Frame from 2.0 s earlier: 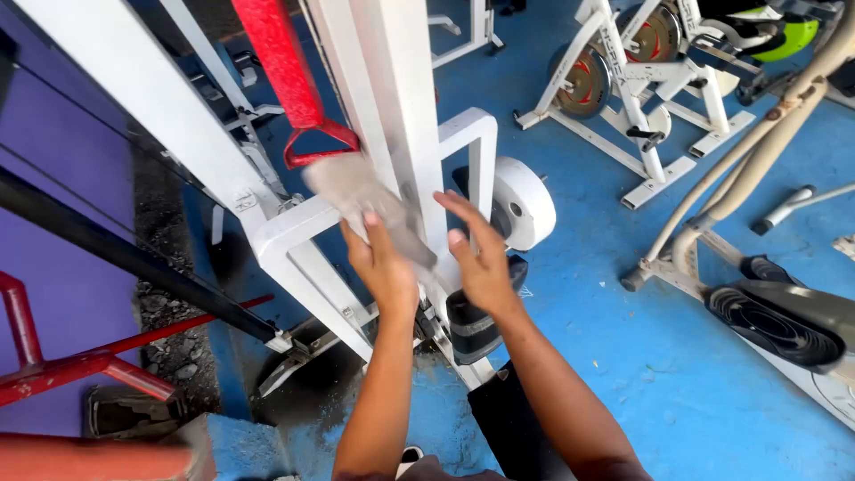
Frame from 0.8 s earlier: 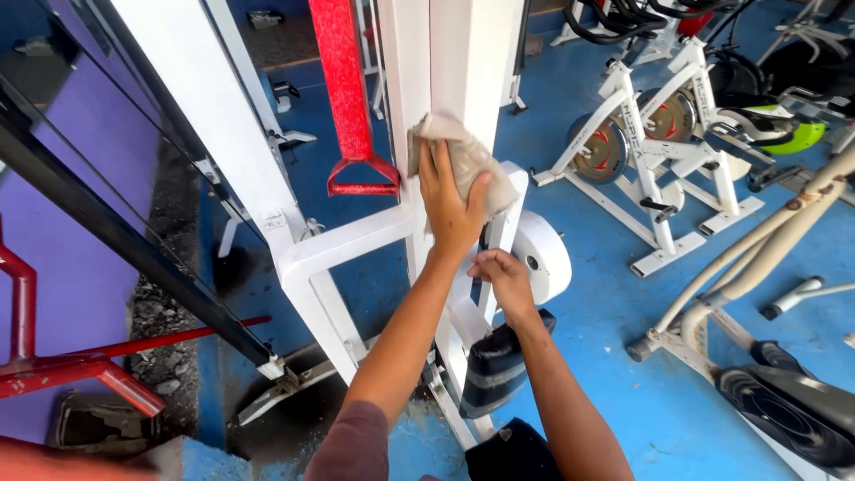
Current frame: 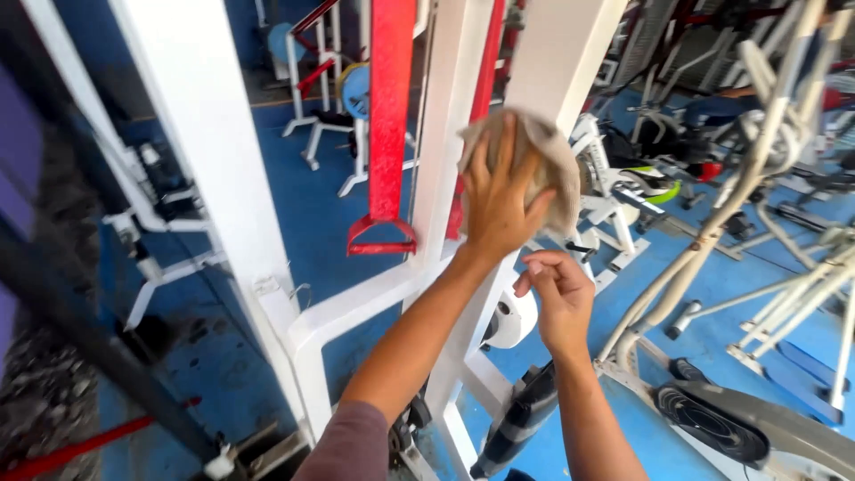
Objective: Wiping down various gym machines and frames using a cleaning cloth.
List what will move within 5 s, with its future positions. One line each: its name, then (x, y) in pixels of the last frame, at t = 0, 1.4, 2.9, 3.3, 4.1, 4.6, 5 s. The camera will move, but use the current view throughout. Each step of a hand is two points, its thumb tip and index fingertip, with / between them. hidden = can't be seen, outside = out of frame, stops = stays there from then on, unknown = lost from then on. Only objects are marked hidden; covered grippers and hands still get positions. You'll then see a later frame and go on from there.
beige cleaning cloth: (524, 171) (586, 127) (474, 341) (454, 325) (445, 369) (437, 370) (459, 401)
left hand: (554, 192)/(542, 143) (596, 145)/(552, 107) (452, 344)/(451, 327) (465, 317)/(454, 292) (437, 338)/(452, 346) (461, 365)/(440, 341) (458, 394)/(443, 382)
right hand: (533, 266)/(522, 260) (589, 176)/(596, 162) (462, 355)/(500, 338) (481, 352)/(496, 362) (476, 399)/(476, 405) (492, 384)/(490, 392) (476, 397)/(470, 392)

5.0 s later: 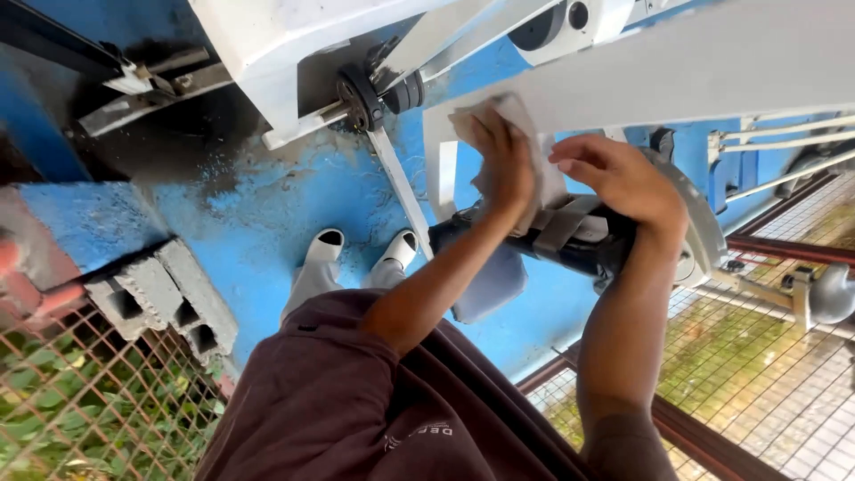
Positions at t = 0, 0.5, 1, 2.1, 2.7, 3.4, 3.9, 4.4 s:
beige cleaning cloth: (514, 147) (620, 202) (612, 208) (577, 203) (592, 218) outside (535, 9) outside
left hand: (518, 138)/(501, 112) (598, 162)/(631, 142) (527, 187)/(526, 189) (564, 210)/(564, 185) (553, 226)/(561, 212) outside outside outside
right hand: (568, 168)/(558, 155) (630, 170)/(628, 169) (552, 195)/(605, 174) (534, 181)/(578, 172) (544, 191)/(583, 183) (414, 21)/outside outside (428, 134)/outside

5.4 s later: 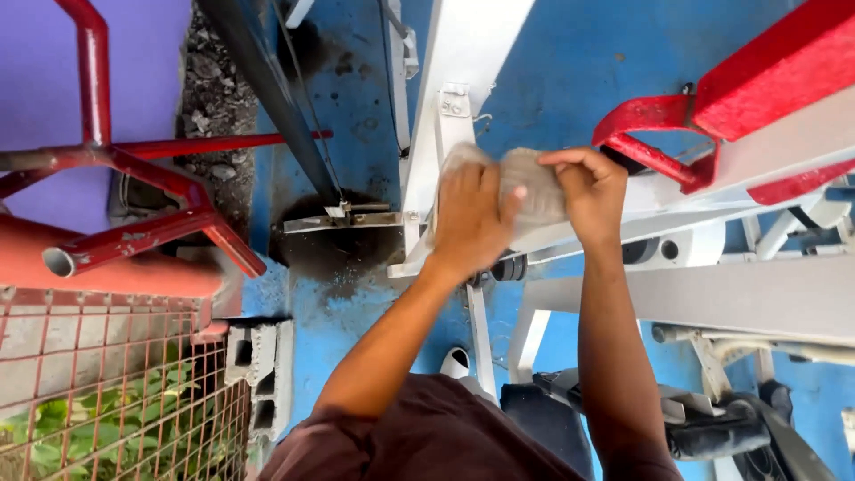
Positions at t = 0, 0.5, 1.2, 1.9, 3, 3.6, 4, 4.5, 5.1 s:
beige cleaning cloth: (508, 187) (481, 194) (489, 188) (614, 190) (604, 180) (626, 197) (716, 356) (817, 351) outside
left hand: (523, 190)/(502, 172) (496, 165)/(497, 166) (474, 163)/(487, 152) (547, 182)/(552, 162) (564, 186)/(553, 148) (554, 207)/(556, 172) (651, 274)/(664, 262) (608, 289)/(626, 279) (667, 385)/(676, 392)
right hand: (560, 168)/(544, 164) (524, 169)/(520, 159) (481, 196)/(493, 163) (548, 183)/(576, 149) (536, 217)/(592, 152) (596, 210)/(618, 187) (705, 380)/(740, 375) (821, 325)/outside outside

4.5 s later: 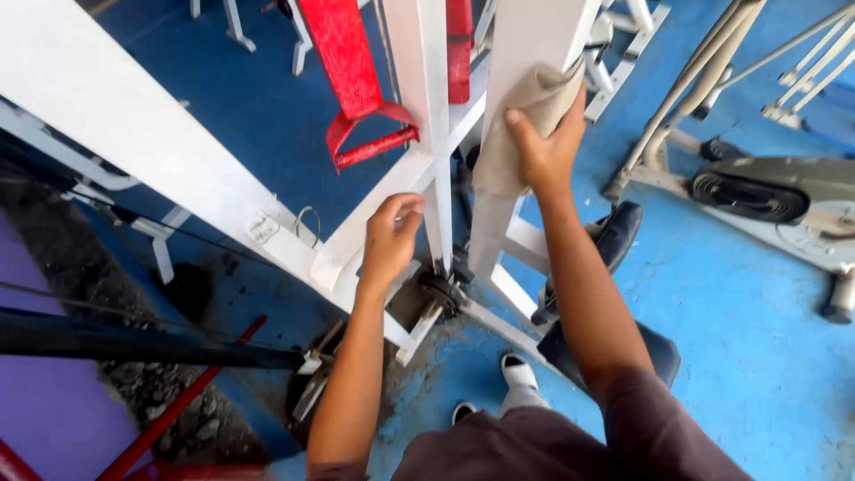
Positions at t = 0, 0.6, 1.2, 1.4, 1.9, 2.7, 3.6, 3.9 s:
beige cleaning cloth: (528, 123) (693, 145) (594, 177) (595, 197) (449, 148) (446, 217) (449, 289) (477, 289)
left hand: (419, 216)/(422, 200) (535, 220)/(547, 218) (566, 212)/(573, 225) (571, 201)/(575, 209) (449, 159)/(422, 156) (435, 205)/(406, 212) (434, 284)/(436, 275) (472, 285)/(464, 273)
right hand: (507, 111)/(556, 68) (672, 171)/(689, 140) (582, 184)/(590, 160) (587, 222)/(583, 199) (456, 206)/(439, 151) (428, 155)/(419, 164) unknown

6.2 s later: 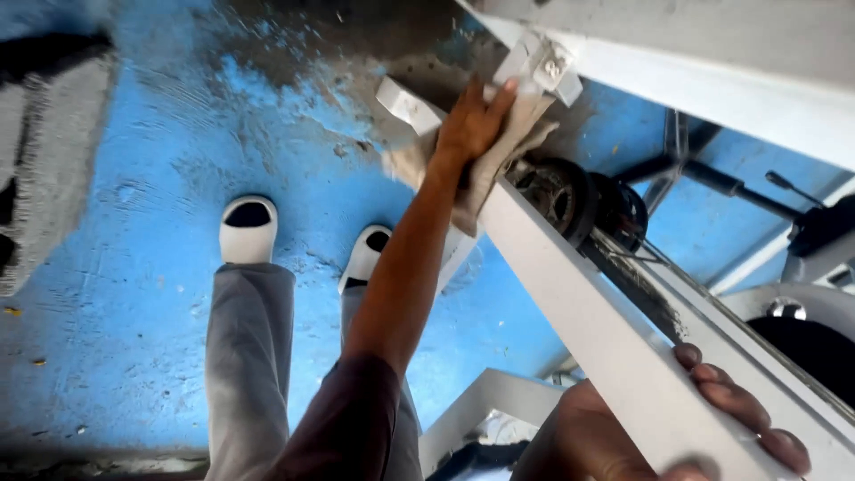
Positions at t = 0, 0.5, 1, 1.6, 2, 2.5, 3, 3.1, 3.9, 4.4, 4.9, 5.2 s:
beige cleaning cloth: (484, 150) (437, 279) outside hidden hidden hidden hidden hidden hidden hidden hidden hidden
left hand: (511, 91)/(474, 76) (439, 227)/(465, 234) outside/(436, 385) unknown
right hand: (692, 475)/(784, 423) (636, 437)/(703, 414) outside/(427, 421) unknown

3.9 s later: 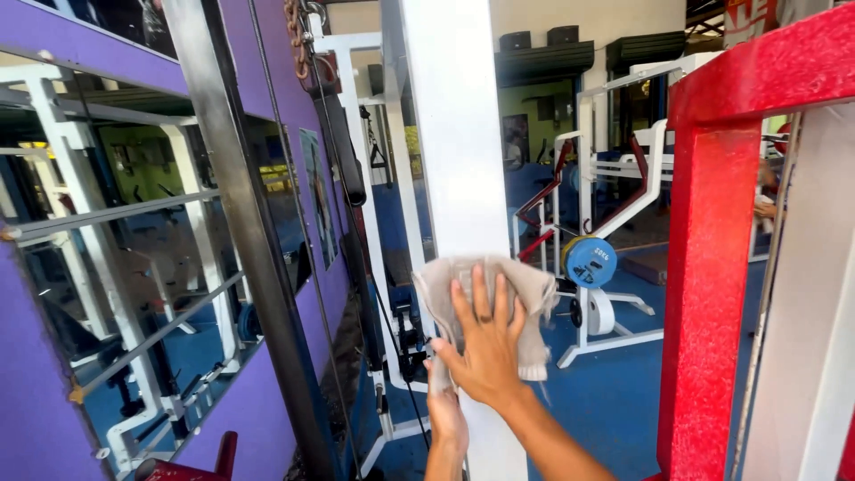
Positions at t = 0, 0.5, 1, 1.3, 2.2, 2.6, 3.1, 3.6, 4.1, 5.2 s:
beige cleaning cloth: (486, 310) (475, 181) (478, 276) (501, 310) (532, 419) (532, 389) (534, 435) (484, 424) (491, 447) (485, 441)
left hand: (430, 366)/(455, 347) (458, 371)/(460, 356) (430, 375)/(449, 349) (416, 379)/(450, 351) (512, 406)/(473, 360) (499, 397)/(470, 356) (461, 428)/(461, 400) (478, 452)/(465, 424) (465, 447)/(484, 431) (462, 428)/(478, 415)
right hand: (437, 330)/(456, 275) (422, 193)/(437, 131) (433, 290)/(437, 244) (449, 316)/(462, 275) (499, 430)/(550, 403) (502, 386)/(532, 358) (516, 430)/(542, 414) (473, 454)/(467, 412) (516, 449)/(514, 448) (507, 443)/(511, 463)

